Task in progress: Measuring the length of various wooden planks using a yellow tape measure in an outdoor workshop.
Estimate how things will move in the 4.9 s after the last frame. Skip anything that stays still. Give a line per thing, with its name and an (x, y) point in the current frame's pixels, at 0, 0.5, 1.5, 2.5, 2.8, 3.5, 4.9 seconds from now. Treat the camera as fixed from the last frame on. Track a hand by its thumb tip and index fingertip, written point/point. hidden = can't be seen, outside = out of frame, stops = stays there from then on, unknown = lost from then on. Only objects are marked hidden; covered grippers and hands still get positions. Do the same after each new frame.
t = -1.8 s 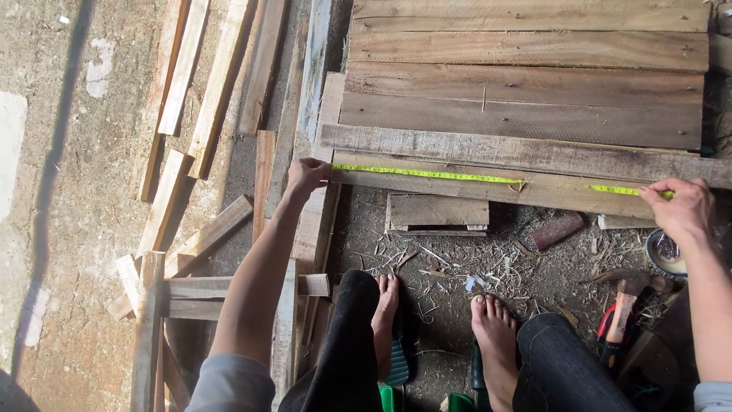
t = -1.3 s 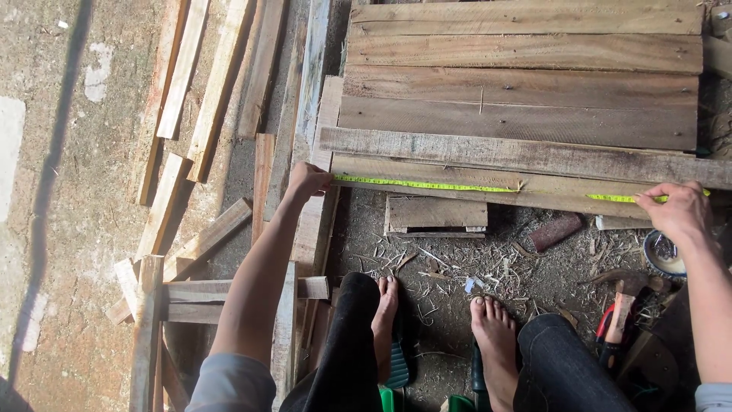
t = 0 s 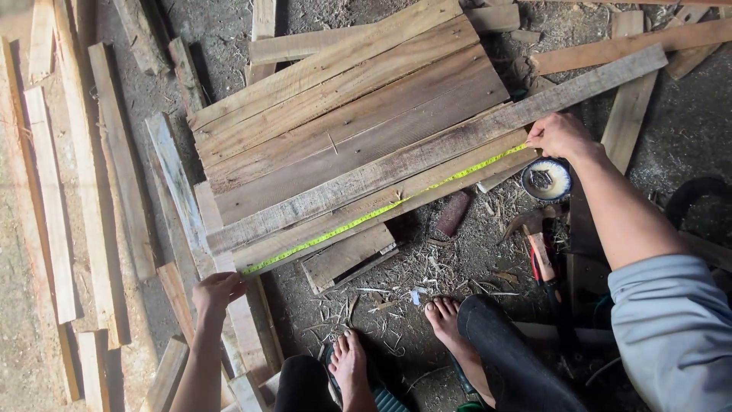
right hand: (531, 146)/(530, 145) (540, 140)/(538, 139) (544, 141)/(534, 143) (542, 141)/(534, 142) (541, 138)/(538, 142) (547, 144)/(542, 142) (546, 144)/(535, 142)

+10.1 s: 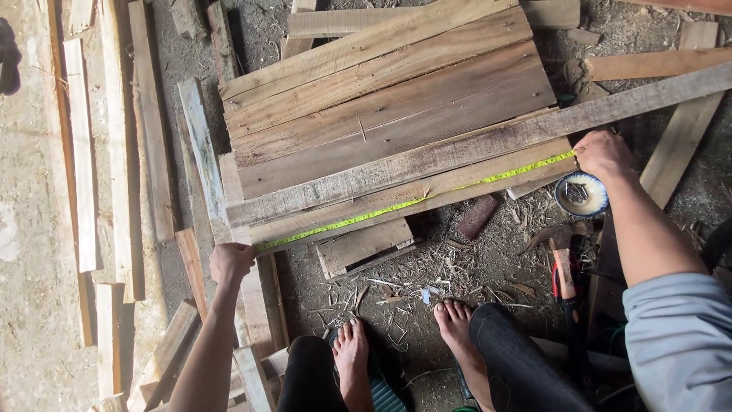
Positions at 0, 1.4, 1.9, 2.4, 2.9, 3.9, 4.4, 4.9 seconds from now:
right hand: (582, 150)/(577, 151) (582, 151)/(575, 147) (580, 151)/(580, 148) (579, 154)/(578, 153) (579, 153)/(576, 153) (582, 167)/(585, 165) (586, 173)/(584, 167) (581, 166)/(586, 162)

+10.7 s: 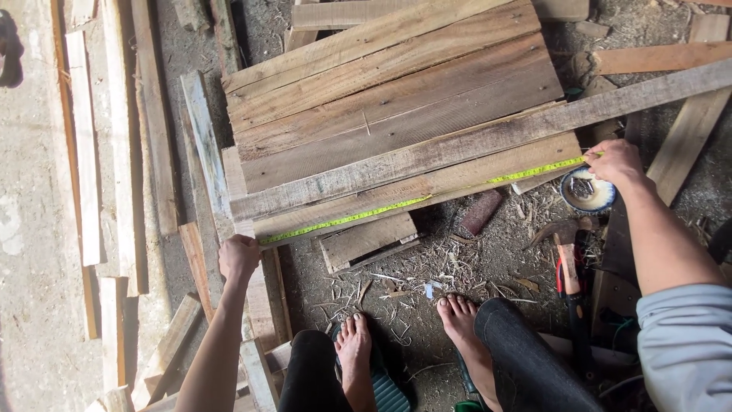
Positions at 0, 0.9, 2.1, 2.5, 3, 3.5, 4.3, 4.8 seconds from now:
yellow tape measure: (422, 199) (419, 199) (415, 164) (417, 167) (415, 169) (411, 167) (403, 172) (402, 176)
left hand: (252, 244)/(254, 247) (251, 246)/(254, 246) (227, 219)/(234, 219) (236, 212)/(236, 215) (231, 215)/(233, 216) (228, 215)/(228, 220) (223, 222)/(224, 226) (225, 224)/(225, 228)
right hand: (589, 162)/(592, 157) (592, 156)/(591, 162) (445, 309)/(458, 302) (449, 312)/(461, 308) (448, 313)/(461, 308) (448, 312)/(461, 306) (569, 140)/(570, 140) (586, 129)/(578, 124)

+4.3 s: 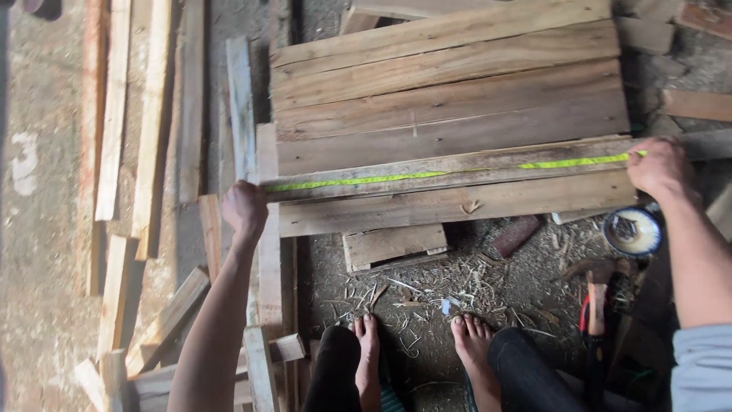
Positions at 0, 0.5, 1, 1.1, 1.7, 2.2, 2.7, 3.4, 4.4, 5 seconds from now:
right hand: (619, 170)/(620, 171) (646, 162)/(637, 156) (650, 164)/(642, 159) (650, 163)/(642, 160) (642, 165)/(644, 163) (638, 169)/(647, 164) (641, 168)/(643, 163) (643, 165)/(644, 167) (636, 165)/(722, 135) (638, 176)/(701, 147)

